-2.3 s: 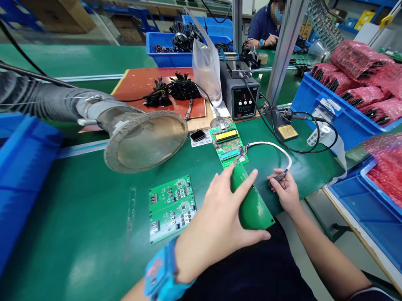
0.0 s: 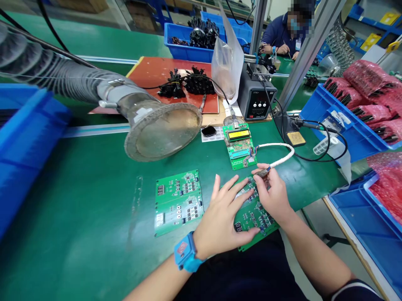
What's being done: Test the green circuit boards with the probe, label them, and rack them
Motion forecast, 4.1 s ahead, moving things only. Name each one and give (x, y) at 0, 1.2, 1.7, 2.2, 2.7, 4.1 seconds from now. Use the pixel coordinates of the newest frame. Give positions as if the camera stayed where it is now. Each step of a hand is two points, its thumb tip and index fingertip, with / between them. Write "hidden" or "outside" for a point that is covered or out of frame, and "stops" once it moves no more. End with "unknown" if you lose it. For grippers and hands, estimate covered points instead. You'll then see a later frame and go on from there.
left hand: (254, 227)/(255, 193) (261, 237)/(255, 195) (258, 232)/(264, 228) (247, 214)/(247, 189) (238, 199)/(230, 183) (241, 196)/(234, 184)

